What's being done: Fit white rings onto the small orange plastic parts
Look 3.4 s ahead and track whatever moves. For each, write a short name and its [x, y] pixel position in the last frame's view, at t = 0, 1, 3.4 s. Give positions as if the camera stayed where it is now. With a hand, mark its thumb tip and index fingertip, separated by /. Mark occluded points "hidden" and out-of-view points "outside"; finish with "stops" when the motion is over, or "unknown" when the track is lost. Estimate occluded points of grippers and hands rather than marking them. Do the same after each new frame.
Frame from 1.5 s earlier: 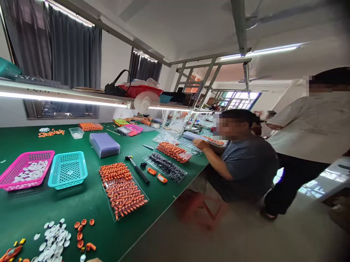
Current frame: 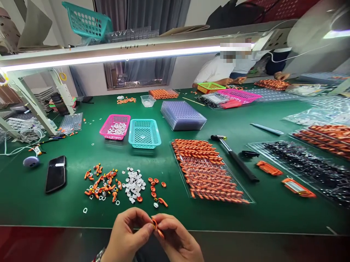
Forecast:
orange plastic earbud part: [157, 229] [160, 237] [156, 235]
left hand: [157, 227]/[152, 229] [153, 234]/[154, 237] [147, 234]/[157, 233]

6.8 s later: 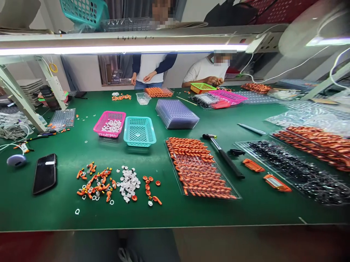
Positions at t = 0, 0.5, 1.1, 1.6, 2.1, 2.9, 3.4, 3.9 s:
orange plastic earbud part: [156, 199] [156, 199] [156, 199] [156, 201] [149, 217] [121, 196] hidden hidden

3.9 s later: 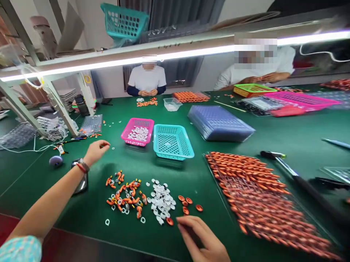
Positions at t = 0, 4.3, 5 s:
left hand: [116, 149]/[114, 148] outside/[184, 260] outside/[180, 251]

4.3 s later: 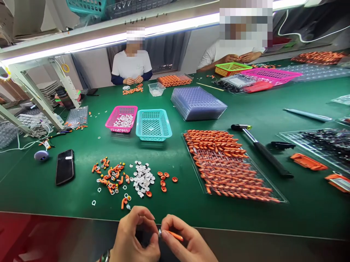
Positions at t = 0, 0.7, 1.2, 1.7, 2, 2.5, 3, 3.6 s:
orange plastic earbud part: [173, 235] [174, 234] [173, 234] [173, 234] [172, 235] [171, 239] [175, 238] [188, 226]
small white ring: [160, 233] [160, 232] [158, 232] [159, 233] [158, 234] [158, 239] [167, 240] [176, 222]
left hand: [151, 237]/[152, 223] [154, 237]/[151, 217] [153, 236]/[151, 218] [155, 236]/[151, 219] [155, 239]/[151, 221] [152, 244]/[153, 224] [146, 226]/[151, 228] [144, 186]/[149, 187]

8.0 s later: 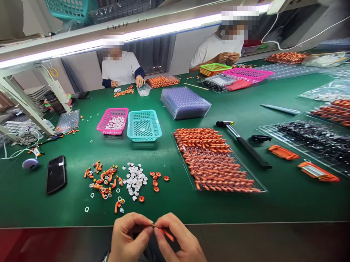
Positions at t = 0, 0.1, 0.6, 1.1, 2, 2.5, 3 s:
orange plastic earbud part: [166, 233] [168, 232] [173, 220] [172, 225] [175, 228] [169, 231] [165, 230]
small white ring: [154, 226] [155, 226] [161, 216] [158, 221] [160, 223] [156, 225] hidden
round orange cap: [141, 199] [141, 199] [146, 209] [152, 221] [155, 225] [153, 227] hidden
left hand: [151, 227]/[153, 227] [151, 224]/[153, 222] [143, 198]/[149, 202] [159, 224]/[159, 222] [157, 232]/[159, 222] [153, 229]/[157, 225] [158, 234]/[158, 232]

